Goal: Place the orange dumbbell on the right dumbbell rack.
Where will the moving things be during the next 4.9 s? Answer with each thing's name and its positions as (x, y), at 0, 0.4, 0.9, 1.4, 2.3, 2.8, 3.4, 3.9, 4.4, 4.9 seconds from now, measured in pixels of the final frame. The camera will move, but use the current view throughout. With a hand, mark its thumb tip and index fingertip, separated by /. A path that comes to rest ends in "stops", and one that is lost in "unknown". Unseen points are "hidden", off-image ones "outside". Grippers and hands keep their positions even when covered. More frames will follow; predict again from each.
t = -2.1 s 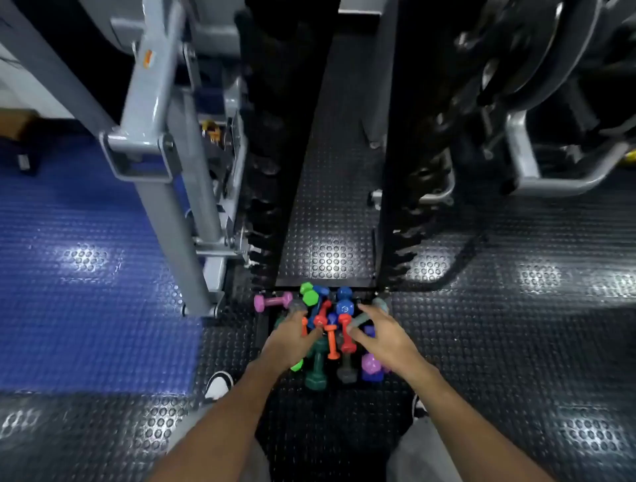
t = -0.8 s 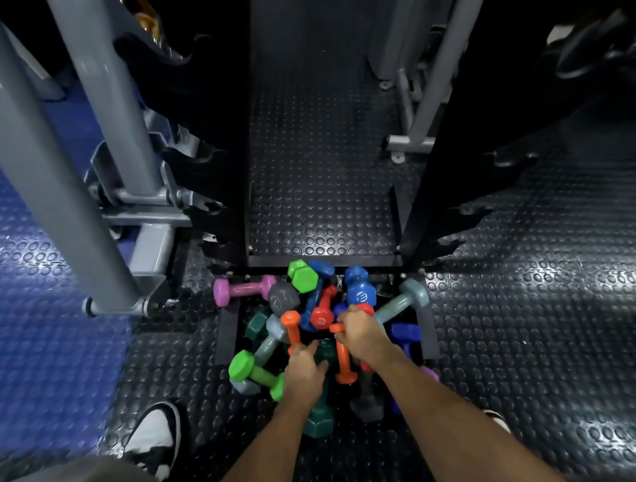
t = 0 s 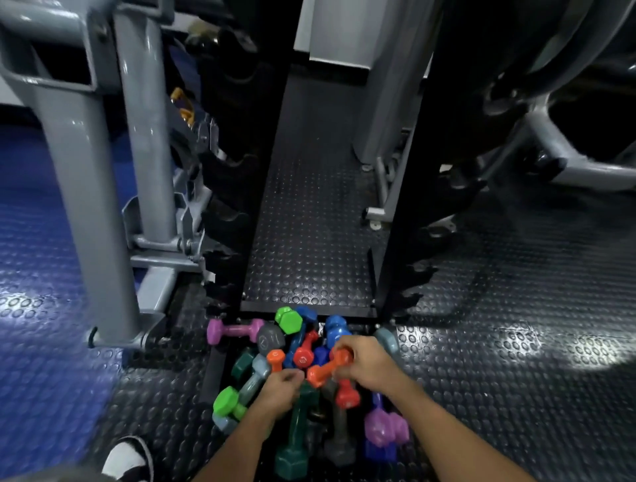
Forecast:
small orange dumbbell: (329, 367) (344, 276) outside hidden hidden hidden hidden hidden hidden hidden
left hand: (304, 379)/(307, 383) (318, 273)/(325, 275) outside unknown
right hand: (334, 376)/(337, 363) (360, 303)/(353, 268) outside unknown

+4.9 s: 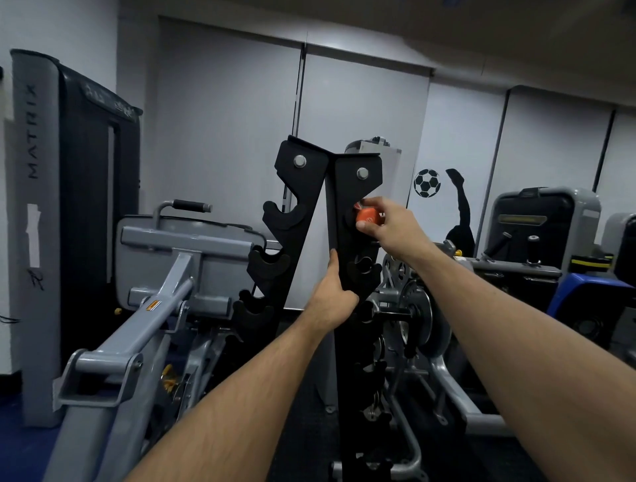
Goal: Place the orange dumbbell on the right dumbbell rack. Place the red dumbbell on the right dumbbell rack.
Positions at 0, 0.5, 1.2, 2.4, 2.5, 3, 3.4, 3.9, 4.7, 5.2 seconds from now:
left hand: (361, 294)/(345, 240) (355, 301)/(341, 243) (356, 303)/(340, 244) (356, 303)/(337, 247) (357, 303)/(340, 246) (359, 302)/(342, 246) (357, 303)/(337, 247) (358, 303)/(338, 247) (348, 317)/(343, 274) (314, 435)/(295, 402)
right hand: (357, 224)/(363, 201) (355, 207)/(363, 204) (355, 225)/(368, 199) (358, 224)/(365, 208) (357, 223)/(365, 208) (360, 215)/(370, 205) (359, 215)/(367, 204) (358, 217)/(368, 204) (357, 248)/(389, 215) (336, 446)/(366, 399)

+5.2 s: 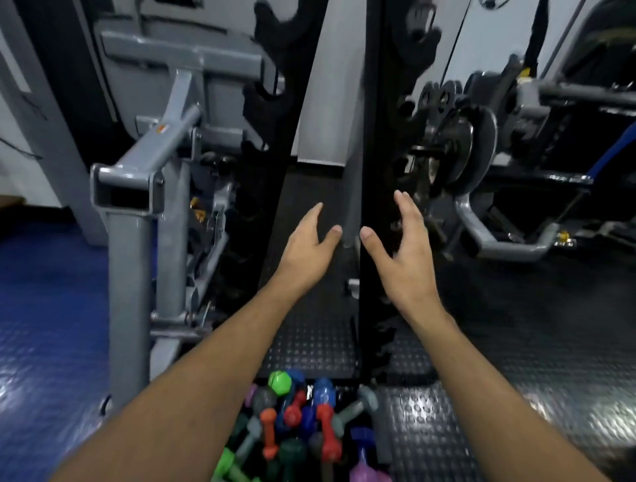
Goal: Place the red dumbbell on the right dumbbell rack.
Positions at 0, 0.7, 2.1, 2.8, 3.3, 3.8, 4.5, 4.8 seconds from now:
red dumbbell: (328, 432) (328, 432) (329, 420) (337, 301) (403, 176) (489, 11) (433, 9) (431, 9)
left hand: (340, 226)/(319, 201) (295, 421)/(288, 417) (323, 407)/(315, 398) (328, 278)/(321, 281) (376, 142)/(373, 151) (391, 93)/(373, 25) stops
right hand: (364, 228)/(399, 192) (330, 438)/(342, 430) (329, 454)/(335, 430) (347, 326)/(346, 299) (414, 204)/(420, 175) (472, 39)/(499, 9) (419, 15)/outside (418, 15)/outside

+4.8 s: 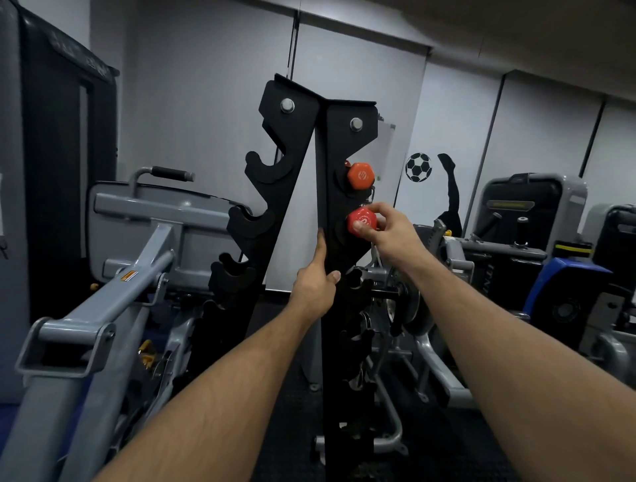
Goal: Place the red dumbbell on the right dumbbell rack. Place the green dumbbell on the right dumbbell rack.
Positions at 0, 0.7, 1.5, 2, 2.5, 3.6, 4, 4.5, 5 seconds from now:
left hand: (336, 271)/(319, 224) (336, 271)/(320, 224) (335, 269)/(322, 232) (286, 370)/(278, 351) outside outside outside outside outside
right hand: (353, 224)/(358, 213) (355, 225)/(361, 216) (351, 230)/(374, 206) (327, 396)/(359, 351) outside outside outside outside outside

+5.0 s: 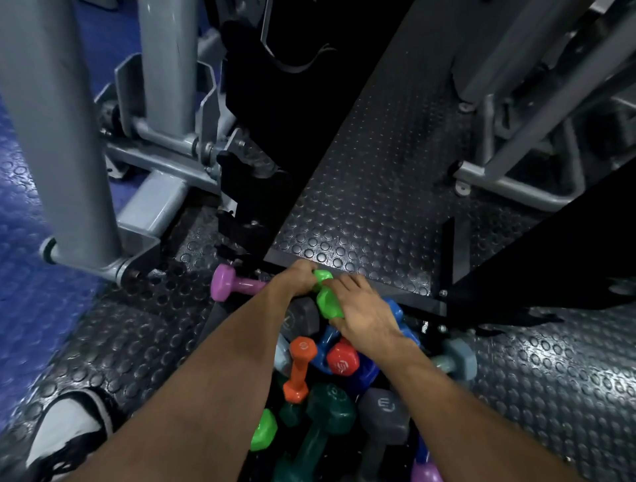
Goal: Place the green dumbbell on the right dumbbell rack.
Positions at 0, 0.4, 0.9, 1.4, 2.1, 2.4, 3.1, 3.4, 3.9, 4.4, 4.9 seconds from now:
bright green dumbbell: (327, 294) (339, 286) (483, 297) hidden hidden hidden hidden hidden hidden hidden hidden
left hand: (317, 286)/(321, 286) (309, 277)/(324, 259) (386, 249)/(381, 257) unknown
right hand: (332, 310)/(326, 279) (337, 325)/(340, 279) (496, 359)/(497, 285) unknown

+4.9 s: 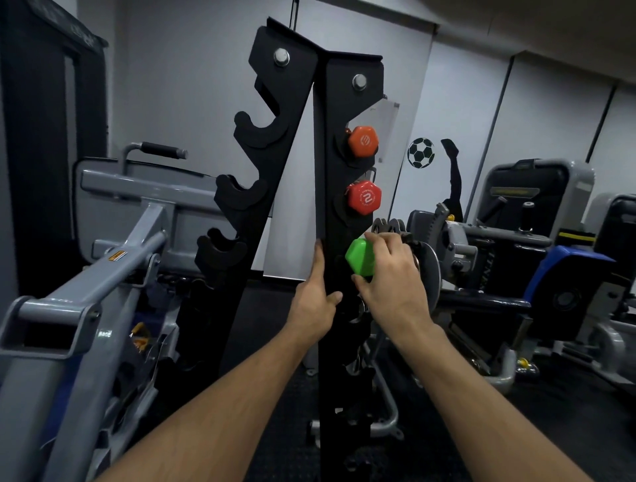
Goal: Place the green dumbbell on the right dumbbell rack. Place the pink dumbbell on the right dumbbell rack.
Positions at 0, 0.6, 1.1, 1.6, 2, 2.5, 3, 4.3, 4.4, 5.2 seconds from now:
pink dumbbell: hidden hidden outside outside outside outside outside (368, 414) (377, 389) (365, 317)
left hand: (339, 294)/(318, 236) (334, 304)/(318, 252) (274, 413)/(268, 388) outside outside outside outside (360, 464)/(342, 416) (376, 435)/(348, 393) (380, 318)/(354, 327)
right hand: (352, 279)/(368, 232) (346, 282)/(371, 234) (317, 451)/(333, 407) outside outside outside outside (401, 397)/(402, 376) (410, 365)/(412, 352) (366, 276)/(364, 280)

